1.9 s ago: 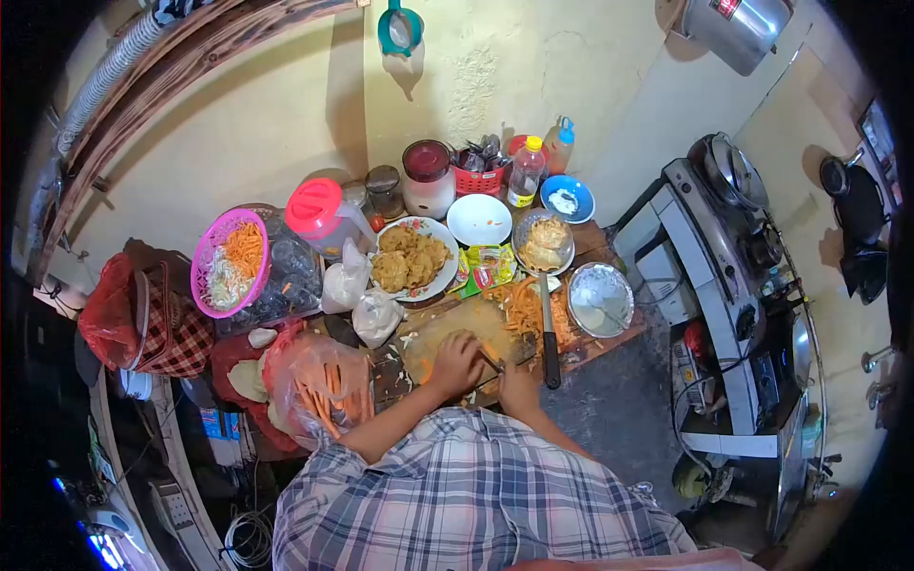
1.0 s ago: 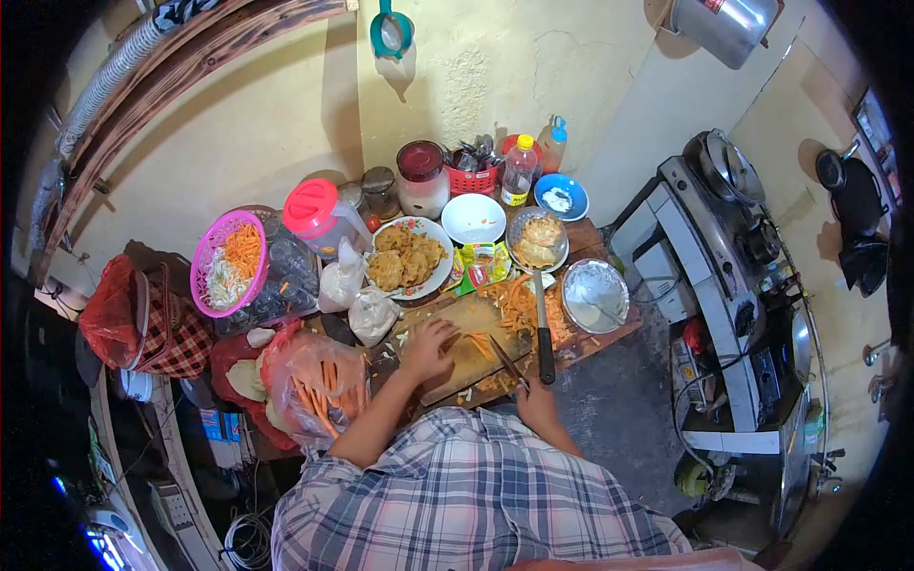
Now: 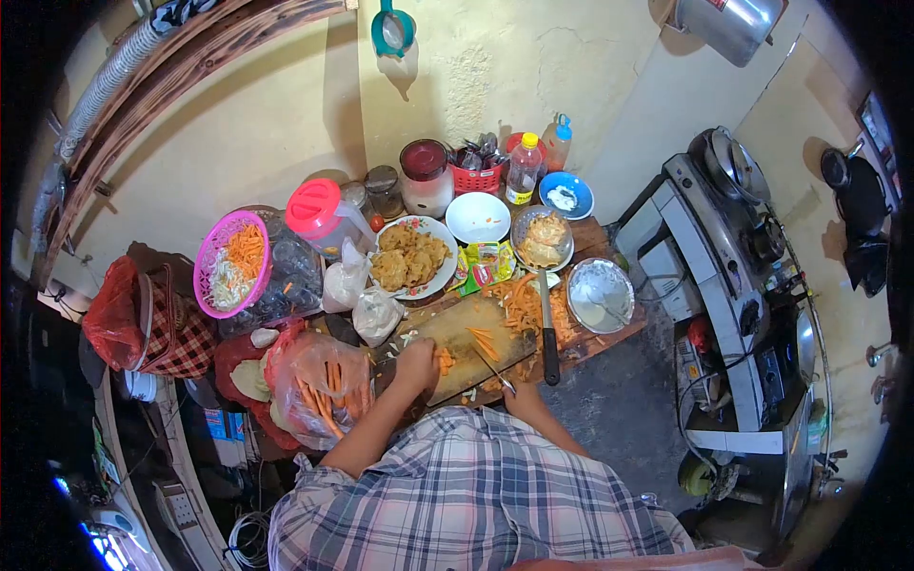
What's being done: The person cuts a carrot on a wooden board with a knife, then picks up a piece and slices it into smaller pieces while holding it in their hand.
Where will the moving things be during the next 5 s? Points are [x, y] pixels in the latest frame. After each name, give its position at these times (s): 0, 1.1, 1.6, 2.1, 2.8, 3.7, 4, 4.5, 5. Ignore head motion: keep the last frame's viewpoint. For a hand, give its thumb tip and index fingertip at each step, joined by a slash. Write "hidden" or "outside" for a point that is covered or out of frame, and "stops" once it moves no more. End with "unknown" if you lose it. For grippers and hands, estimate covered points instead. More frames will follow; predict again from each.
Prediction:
small kitchen knife: [497, 373] [496, 371] [494, 371] [485, 364] [480, 359] [479, 360] [484, 363] [478, 360] [494, 365]
carrot piece: [443, 360] [470, 354] stops
left hand: [434, 355]/[431, 350] [474, 358]/[472, 356] [474, 358]/[470, 357] [473, 359]/[470, 356] [473, 359]/[471, 355] [472, 361]/[470, 356] [471, 361]/[469, 358] [472, 361]/[470, 357] [479, 362]/[475, 342]
right hand: [502, 389]/[510, 387] [500, 383]/[506, 384] [497, 384]/[504, 385] [489, 377]/[497, 374] [485, 375]/[493, 374] [483, 376]/[491, 374] [489, 378]/[497, 376] [483, 375]/[491, 376] [504, 378]/[513, 370]

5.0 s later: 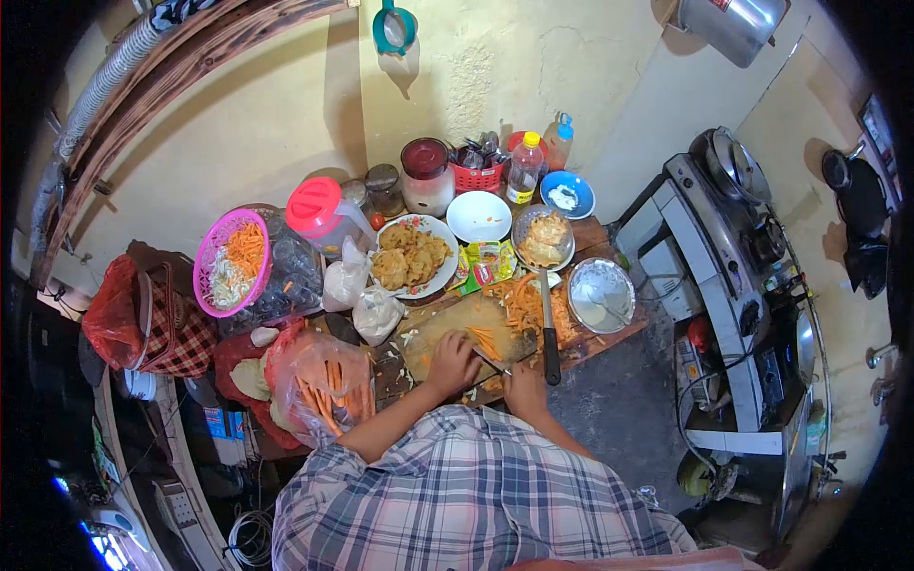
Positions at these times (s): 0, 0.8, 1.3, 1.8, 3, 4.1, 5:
small kitchen knife: [494, 364] [517, 369] [500, 360] [500, 349] [507, 351] [492, 363] [486, 367]
carrot piece: [476, 354] [457, 356] [446, 358] [446, 358] hidden [445, 359] [462, 361]
left hand: [480, 362]/[476, 341] [460, 351]/[462, 325] [435, 344]/[438, 332] [442, 338]/[440, 328] [448, 341]/[447, 339] [434, 358]/[436, 354] [462, 372]/[465, 363]
right hand: [504, 378]/[514, 370] [531, 393]/[536, 386] [497, 375]/[514, 368] [496, 375]/[516, 366] [508, 358]/[515, 360] [497, 376]/[505, 375] [492, 379]/[501, 379]

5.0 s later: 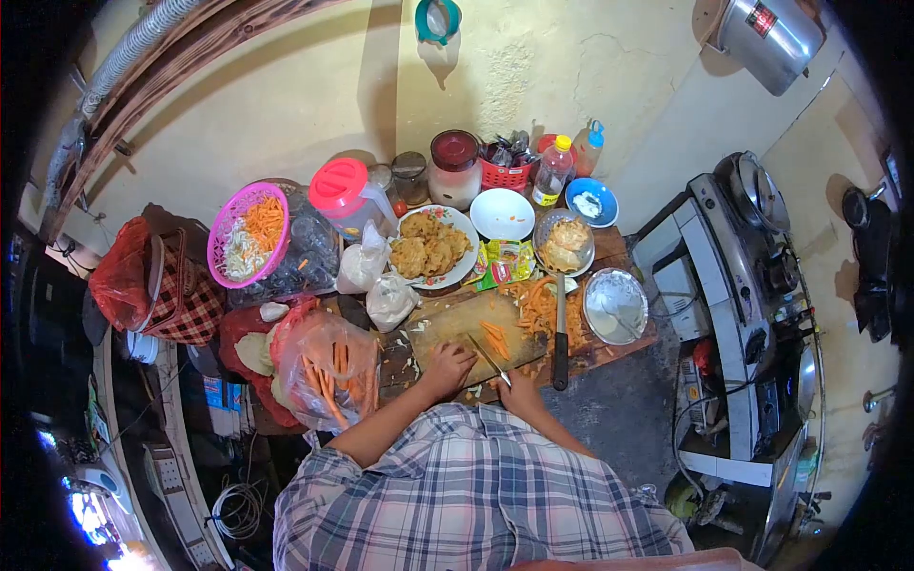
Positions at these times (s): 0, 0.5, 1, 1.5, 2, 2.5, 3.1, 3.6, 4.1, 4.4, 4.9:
carrot piece: [471, 357] [472, 358] [473, 356] [472, 355] [453, 350] [453, 354] [474, 350] stops
left hand: [469, 367]/[474, 360] [468, 369]/[475, 359] [468, 368]/[474, 359] [468, 367]/[474, 359] [454, 358]/[454, 330] [452, 363]/[451, 349] [472, 351]/[468, 346] [474, 357]/[474, 353] stops

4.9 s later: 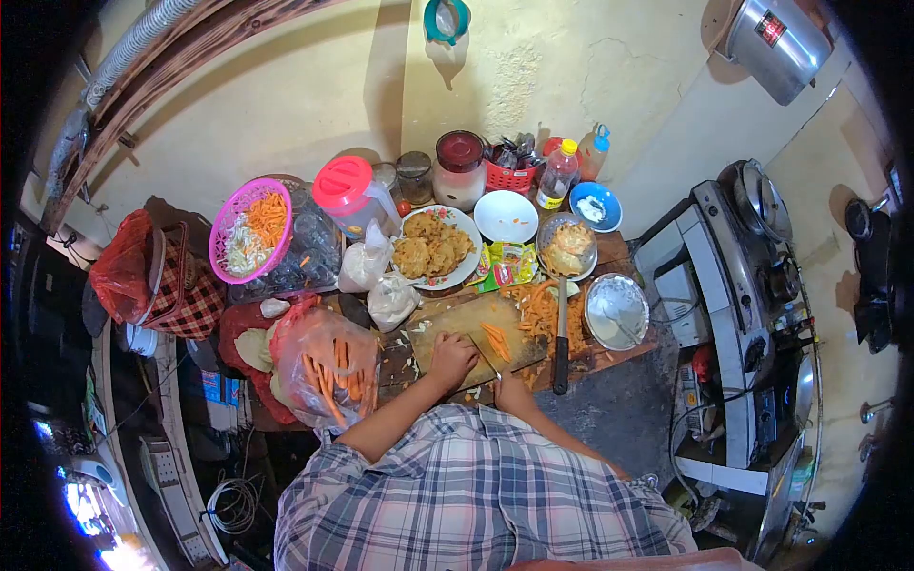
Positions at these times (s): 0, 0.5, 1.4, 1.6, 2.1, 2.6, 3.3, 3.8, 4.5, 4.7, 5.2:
carrot piece: [477, 354] [477, 353] [476, 354] [476, 355] [452, 355] [453, 355] [476, 355] stops
left hand: [476, 358]/[474, 355] [477, 359]/[474, 356] [477, 359]/[475, 355] [477, 358]/[474, 355] [440, 344]/[438, 335] [441, 354]/[440, 350] [474, 364]/[477, 357] stops

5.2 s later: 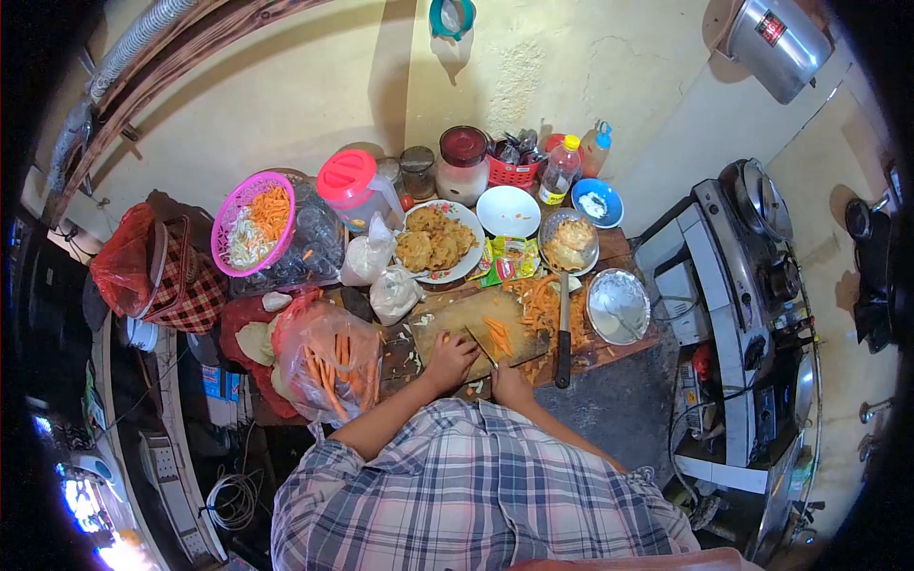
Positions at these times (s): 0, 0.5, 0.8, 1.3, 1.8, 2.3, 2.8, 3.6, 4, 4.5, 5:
small kitchen knife: [487, 355] [486, 356] [489, 356] [488, 356] [486, 355] [498, 343] [510, 344] [489, 360] [489, 361] [499, 361] [503, 358]
left hand: [473, 360]/[478, 352] [471, 361]/[478, 351] [471, 361]/[478, 351] [471, 360]/[478, 351] [470, 362]/[477, 351] [482, 363]/[489, 338] [476, 355]/[478, 332] [458, 368]/[461, 358] [462, 366]/[467, 358] [481, 347]/[484, 337] [486, 359]/[490, 348]
right hand: [493, 371]/[503, 371] [492, 371]/[500, 372] [493, 373]/[501, 372] [491, 373]/[500, 372] [490, 372]/[499, 372] [500, 363]/[503, 368] [511, 362]/[506, 374] [494, 375]/[502, 377] [494, 374]/[502, 374] [499, 373]/[507, 374] [503, 372]/[508, 374]

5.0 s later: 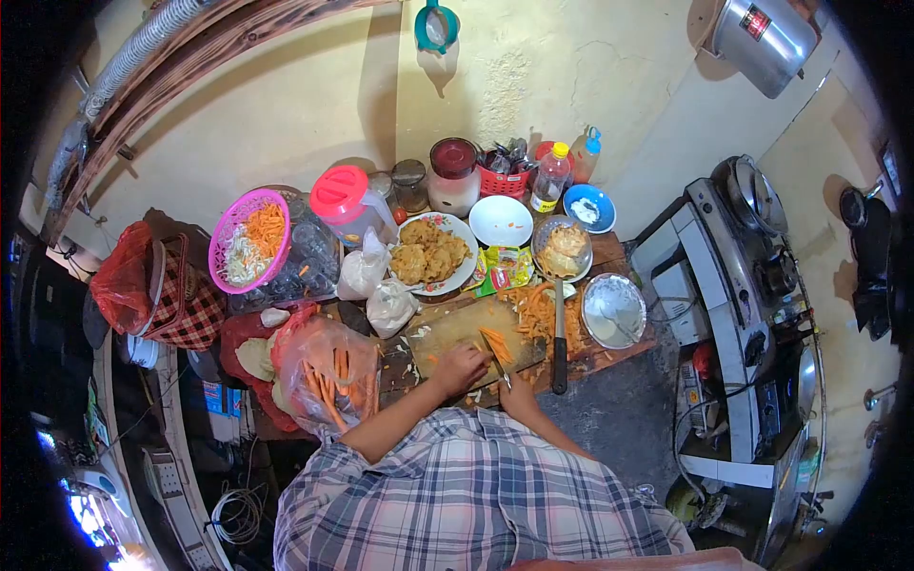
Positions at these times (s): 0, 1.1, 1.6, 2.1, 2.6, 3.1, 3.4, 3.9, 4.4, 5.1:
small kitchen knife: [500, 367] [484, 358] [488, 364] [488, 363] [482, 358] [485, 361] [480, 357] [485, 362] [481, 358] [492, 366]
carrot piece: [486, 360] [482, 361] [482, 359] [482, 360] [482, 361] [480, 360] [479, 361] [481, 363] [479, 363] [464, 360]
left hand: [484, 369]/[486, 358] [482, 370]/[481, 364] [482, 370]/[481, 365] [481, 370]/[480, 364] [480, 371]/[481, 365] [481, 371]/[479, 367] [480, 371]/[480, 367] [480, 372]/[479, 368] [480, 372]/[479, 367] [443, 350]/[450, 338]

